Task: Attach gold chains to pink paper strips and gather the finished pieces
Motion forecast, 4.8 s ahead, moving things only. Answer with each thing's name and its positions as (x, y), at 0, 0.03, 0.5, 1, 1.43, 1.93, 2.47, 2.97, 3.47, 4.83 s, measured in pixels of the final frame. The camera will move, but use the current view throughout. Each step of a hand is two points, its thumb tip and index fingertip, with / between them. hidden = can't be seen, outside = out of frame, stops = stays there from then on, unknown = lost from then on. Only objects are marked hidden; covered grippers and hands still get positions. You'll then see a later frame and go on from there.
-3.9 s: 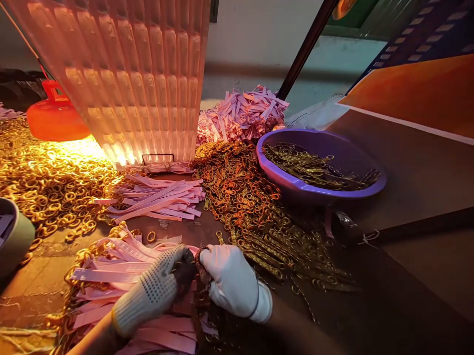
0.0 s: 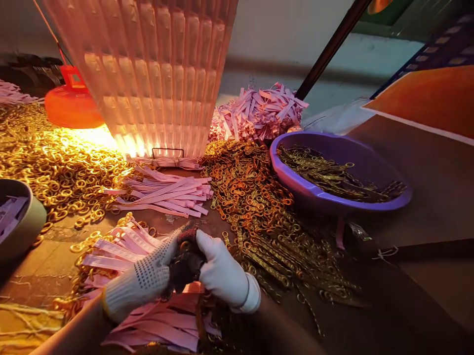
handful of gold clasps: (167, 291) (166, 290) (165, 285) (164, 281) (163, 277) hidden hidden hidden hidden hidden
gold chain with clasp: (187, 250) (187, 247) (192, 235) (196, 253) (196, 248) (211, 225) (191, 236) (190, 242) (186, 241) (205, 254)
pink strip: hidden hidden hidden hidden hidden (178, 192) (168, 221) (174, 224) (172, 220) (161, 251)
left hand: (193, 257)/(198, 246) (193, 256)/(197, 248) (183, 247)/(189, 242) unknown
right hand: (179, 256)/(176, 250) (182, 252)/(179, 246) (182, 237)/(188, 234) (200, 256)/(198, 252) (202, 259)/(200, 258) (210, 232)/(206, 240) (200, 243)/(197, 243) (200, 245)/(195, 253) (213, 251)/(195, 251) (194, 266)/(200, 259)

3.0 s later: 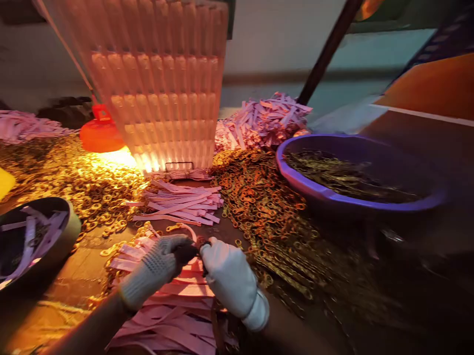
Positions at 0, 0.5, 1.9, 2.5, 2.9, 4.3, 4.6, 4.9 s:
handful of gold clasps: hidden hidden hidden (172, 252) (180, 271) hidden hidden hidden
gold chain with clasp: (201, 246) (198, 246) (216, 258) (237, 259) (237, 259) hidden hidden hidden
pink strip: (187, 230) (185, 227) (176, 256) hidden hidden hidden hidden hidden
gold chain with clasp: hidden hidden hidden hidden (312, 251) (222, 238) (216, 247) (215, 235)
pink strip: hidden hidden hidden hidden hidden hidden (206, 197) (191, 214)
left hand: (197, 246)/(188, 261) (190, 259)/(197, 267) unknown
right hand: (212, 251)/(208, 258) (225, 257)/(207, 257) (207, 271)/(212, 265) (313, 261)/(308, 258) (315, 264)/(309, 262) (227, 249)/(225, 255) (232, 268)/(223, 254) (224, 241)/(215, 235)

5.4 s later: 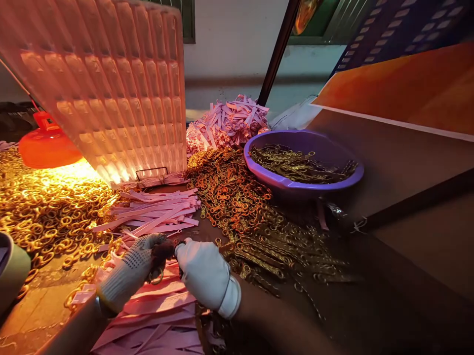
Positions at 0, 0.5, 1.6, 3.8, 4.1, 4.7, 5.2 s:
handful of gold clasps: hidden hidden hidden (140, 303) (144, 323) hidden hidden
gold chain with clasp: (176, 248) (187, 248) (180, 258) hidden hidden hidden hidden
gold chain with clasp: hidden hidden hidden (200, 272) (185, 272) (183, 292) (199, 251)
left hand: (175, 244)/(169, 257) (179, 260)/(179, 262) (174, 263)/(176, 266) (163, 261)/(167, 278) (180, 266)/(172, 296) (179, 294)/(175, 309) (172, 237)/(175, 237)
right hand: (185, 252)/(183, 258) (199, 261)/(191, 259) (190, 261)/(188, 266) (209, 266)/(197, 260) (189, 273)/(188, 277) (192, 311)/(192, 306) (217, 272)/(205, 258)

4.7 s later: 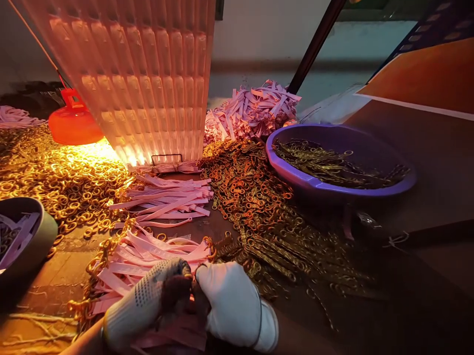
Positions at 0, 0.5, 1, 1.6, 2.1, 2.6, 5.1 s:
gold chain with clasp: (193, 279) (210, 241) (188, 248) (192, 255) (207, 249) (223, 248) hidden
pink strip: hidden (162, 219) (150, 228) (162, 231) (168, 244) hidden hidden
gold chain with clasp: hidden hidden hidden hidden hidden (290, 237) (206, 238)
left hand: (191, 281)/(185, 294) (183, 224)/(187, 224) (178, 240)/(175, 244) (189, 261)/(184, 276) unknown
right hand: (201, 298)/(201, 294) (229, 266)/(217, 249) (206, 265)/(197, 256) (201, 266)/(197, 262) (210, 261)/(210, 259) (294, 240)/(288, 235) (225, 255)/(207, 242)

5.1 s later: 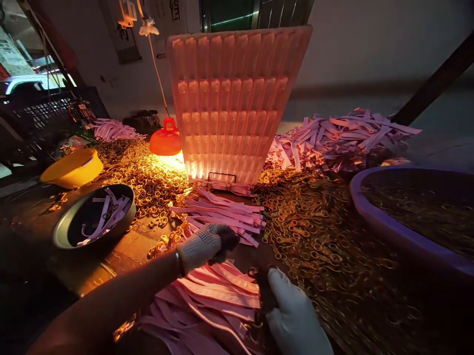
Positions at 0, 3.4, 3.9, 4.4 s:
gold chain with clasp: (256, 273) outside stops
pink strip: (224, 237) (230, 338) stops
left hand: (239, 237)/(235, 247) (252, 311)/(260, 287) (241, 287)/(239, 294) (237, 280)/(234, 289)
right hand: (279, 305)/(258, 278) (247, 308)/(234, 281) (246, 287)/(246, 274) (248, 281)/(244, 273)

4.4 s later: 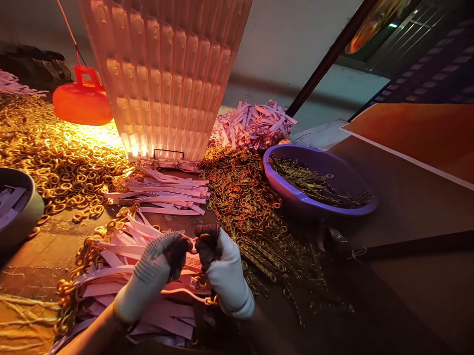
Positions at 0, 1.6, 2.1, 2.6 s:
gold chain with clasp: (194, 244) (200, 243) (209, 238) (206, 241)
left hand: (188, 244)/(186, 252) (193, 257)/(190, 265) (206, 218)/(200, 224) (210, 205)/(206, 205)
right hand: (198, 241)/(194, 236) (198, 261)/(200, 256) (217, 253)/(217, 259) (221, 262)/(211, 250)

